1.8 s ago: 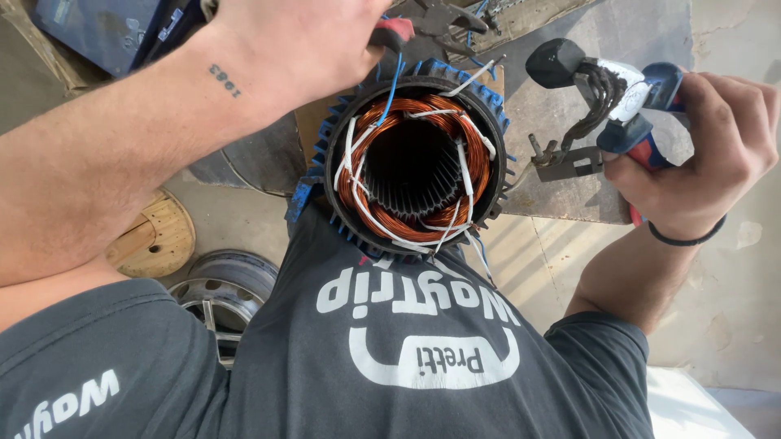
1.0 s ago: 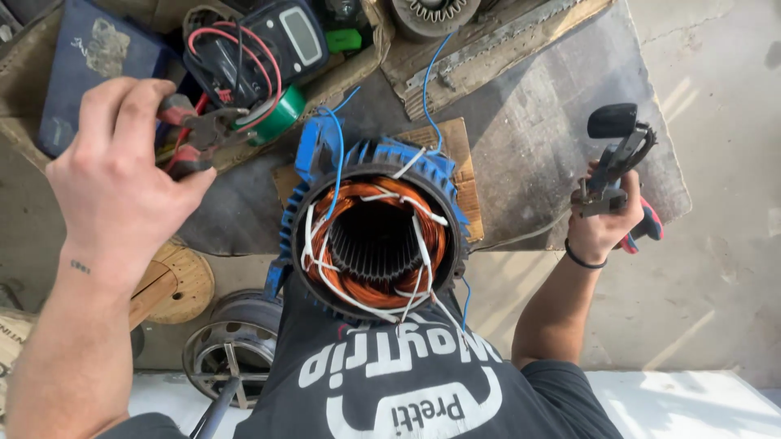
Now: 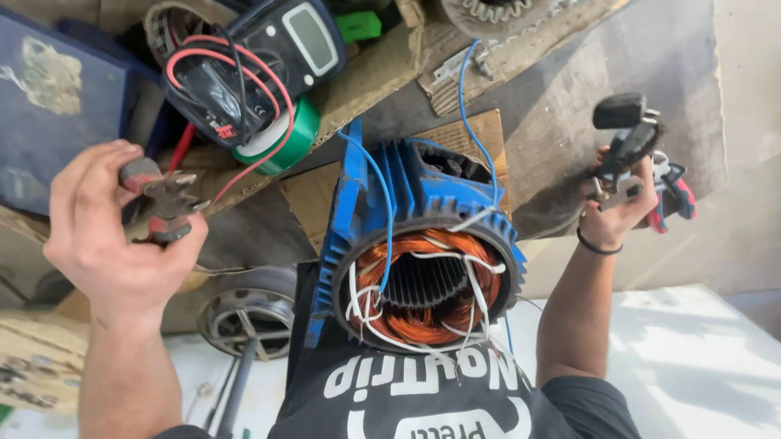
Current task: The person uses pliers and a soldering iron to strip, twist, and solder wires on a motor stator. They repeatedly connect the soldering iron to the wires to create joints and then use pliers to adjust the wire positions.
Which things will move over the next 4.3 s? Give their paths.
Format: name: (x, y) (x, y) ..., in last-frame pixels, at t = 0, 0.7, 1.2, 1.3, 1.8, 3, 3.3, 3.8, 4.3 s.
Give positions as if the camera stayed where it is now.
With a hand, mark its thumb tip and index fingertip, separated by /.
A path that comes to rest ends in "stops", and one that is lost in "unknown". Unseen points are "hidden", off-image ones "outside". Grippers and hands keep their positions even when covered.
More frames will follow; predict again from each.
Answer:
red-handled combination pliers: (161, 201) (197, 393) (338, 397) (335, 376) (312, 391) (412, 338) (419, 337) (421, 330) (429, 323)
plier-handled soldering tool with black carbon tip: (625, 152) (602, 191) (594, 235) (600, 261) (607, 351) (675, 271) (681, 304) (666, 302) (604, 270)
left hand: (180, 197)/(133, 160) (228, 355)/(189, 341) (353, 394)/(353, 380) (352, 380)/(352, 364) (328, 383)/(317, 378) (379, 366)/(375, 346) (385, 357)/(384, 337) (403, 341)/(384, 334) (411, 327)/(391, 337)
right hand: (593, 188)/(618, 155) (583, 201)/(617, 181) (565, 250)/(603, 233) (569, 276)/(607, 258) (581, 350)/(621, 346) (652, 314)/(692, 233) (650, 332)/(702, 259) (634, 327)/(688, 261) (611, 286)/(644, 268)

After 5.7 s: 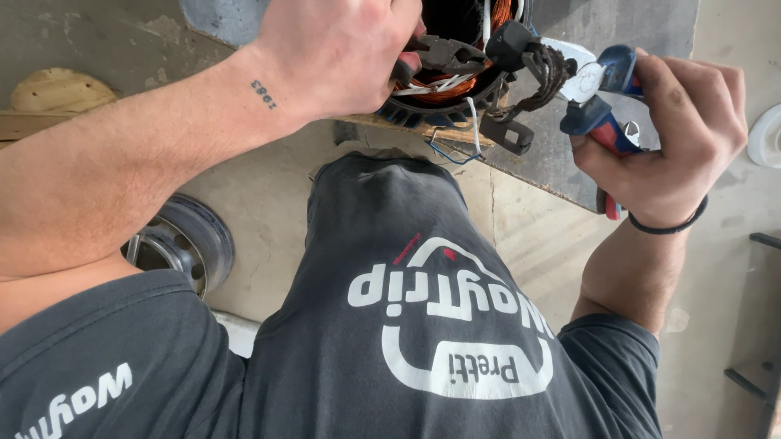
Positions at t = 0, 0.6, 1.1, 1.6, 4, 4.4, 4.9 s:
red-handled combination pliers: (427, 55) (431, 51) (431, 49) (433, 52) outside outside outside
plier-handled soldering tool with black carbon tip: (580, 80) (587, 76) (580, 74) (582, 75) (621, 88) (621, 79) (605, 124)
left hand: (402, 49)/(397, 29) (402, 43)/(396, 30) (407, 45)/(397, 32) (411, 46)/(399, 30) outside (293, 2)/outside outside
right hand: (609, 134)/(637, 75) (606, 126)/(641, 72) (611, 127)/(639, 71) (606, 126)/(638, 71) (600, 129)/(642, 103) (598, 127)/(645, 103) (589, 225)/(599, 206)

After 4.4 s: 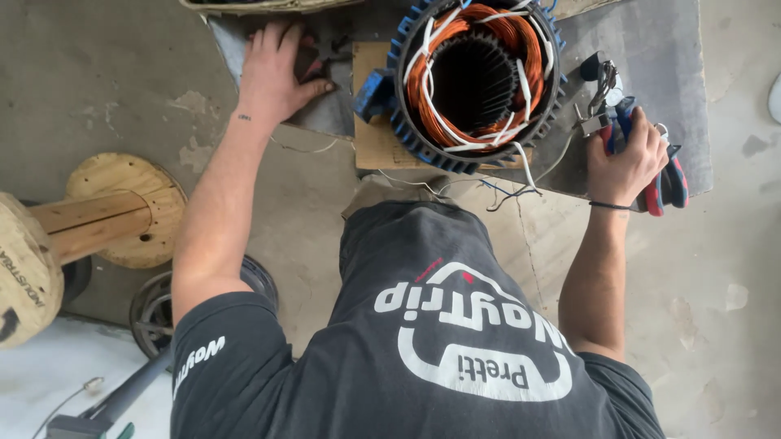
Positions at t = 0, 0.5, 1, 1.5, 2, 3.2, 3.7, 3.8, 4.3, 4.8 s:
red-handled combination pliers: (320, 55) (307, 70) (307, 70) (307, 70) (307, 70) hidden hidden hidden hidden hidden
plier-handled soldering tool with black carbon tip: (610, 98) (605, 137) (605, 137) hidden hidden hidden hidden hidden hidden hidden
left hand: (327, 90)/(300, 25) (294, 78)/(274, 34) (206, 181)/(201, 174) (144, 192)/(154, 194) (43, 80)/(57, 84) outside outside unknown
right hand: (600, 141)/(636, 114) (610, 228)/(616, 209) (315, 262)/(332, 256) (59, 171)/(86, 174) outside outside outside outside outside unknown

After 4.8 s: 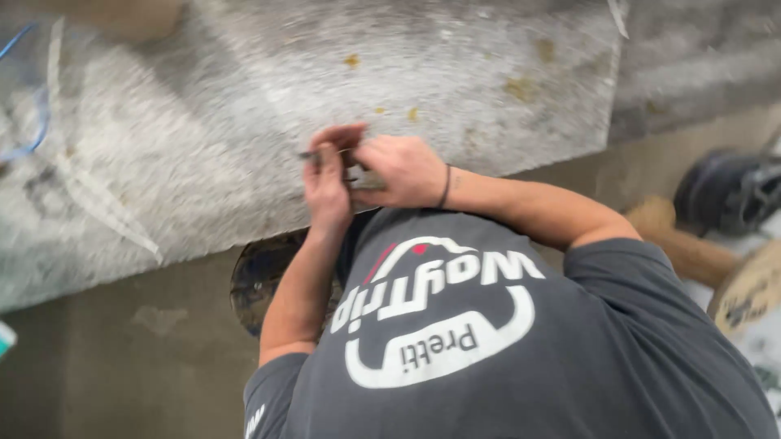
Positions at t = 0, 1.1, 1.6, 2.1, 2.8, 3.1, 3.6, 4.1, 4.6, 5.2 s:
small metal needle-nose pliers: (332, 159) (621, 102) (584, 69) (586, 86) (659, 142) (686, 163) hidden hidden hidden hidden
flat metal scraping knife: outside outside outside (695, 35) (721, 148) (732, 217) outside outside outside outside
left hand: (326, 142)/(346, 127) (568, 115)/(574, 99) (532, 79)/(538, 70) (534, 108)/(532, 85) (564, 114)/(580, 99) (701, 192)/(715, 188) (605, 140)/(595, 135) outside outside outside
right hand: (360, 191)/(359, 163) (566, 142)/(544, 122) outside outside (730, 155)/(721, 150) (733, 226)/(729, 210) outside outside outside outside

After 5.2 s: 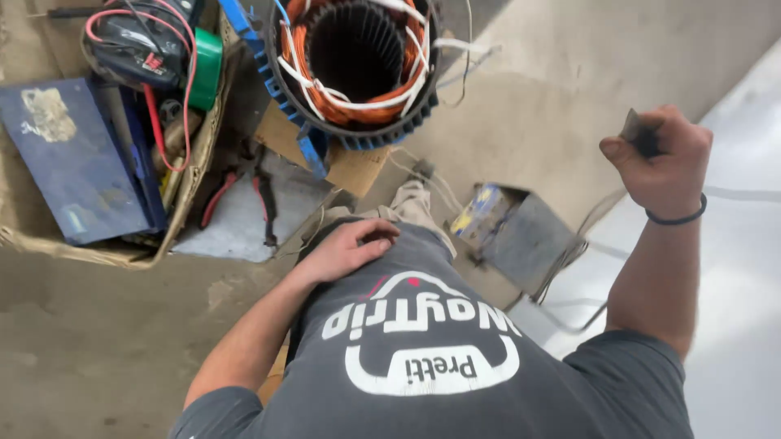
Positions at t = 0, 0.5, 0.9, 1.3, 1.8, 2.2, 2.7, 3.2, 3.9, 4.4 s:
flat metal scraping knife: (638, 132) outside outside outside outside outside outside outside outside (469, 12)
white-sleeved lead with twisted copper end: hidden outside outside outside (405, 2) (404, 3) (421, 24) (407, 24) (425, 25) (425, 18)
left hand: (390, 247)/(398, 238) (431, 202)/(427, 185) (411, 198)/(396, 174) (381, 169)/(372, 161) (400, 50)/(402, 8) (430, 22)/outside (439, 11)/outside (445, 6)/outside (440, 5)/outside (432, 2)/outside
right hand: (601, 142)/(629, 142) (466, 5)/outside (444, 29)/outside outside outside (466, 3)/outside outside (481, 10)/outside outside outside

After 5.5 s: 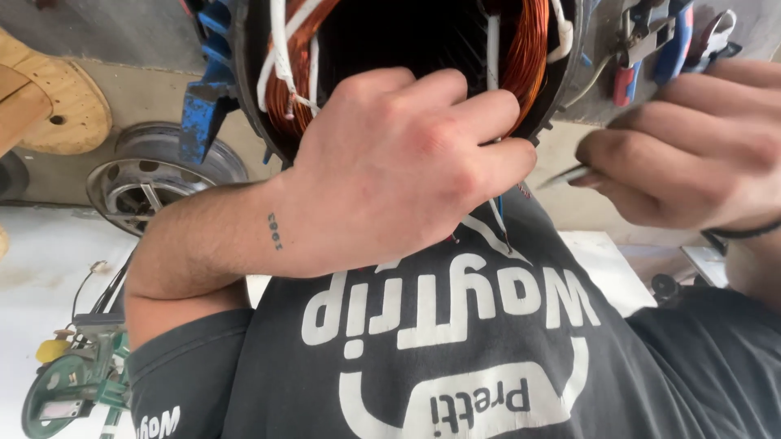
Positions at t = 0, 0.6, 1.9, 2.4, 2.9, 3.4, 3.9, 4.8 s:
flat metal scraping knife: (566, 177) (530, 186) (509, 186) (506, 184) (508, 174) (492, 182) (507, 172) (497, 183)
white-sleeved lead with twisted copper end: (493, 76) (507, 73) (492, 109) (492, 108) (485, 107) (482, 105) (477, 68) (466, 72)
left hand: (473, 169)/(478, 165) (482, 162)/(479, 166) (493, 166)/(502, 155) (498, 159)/(510, 150) (492, 163)/(501, 149) (497, 149)/(496, 150) (466, 160)/(472, 150) (458, 162)/(454, 160)
right hand: (572, 173)/(583, 157) (564, 167)/(586, 163) (494, 181)/(552, 158) (489, 172)/(573, 169) (475, 176)/(557, 156) (476, 172)/(563, 166) (510, 162)/(585, 109) (547, 119)/(582, 115)

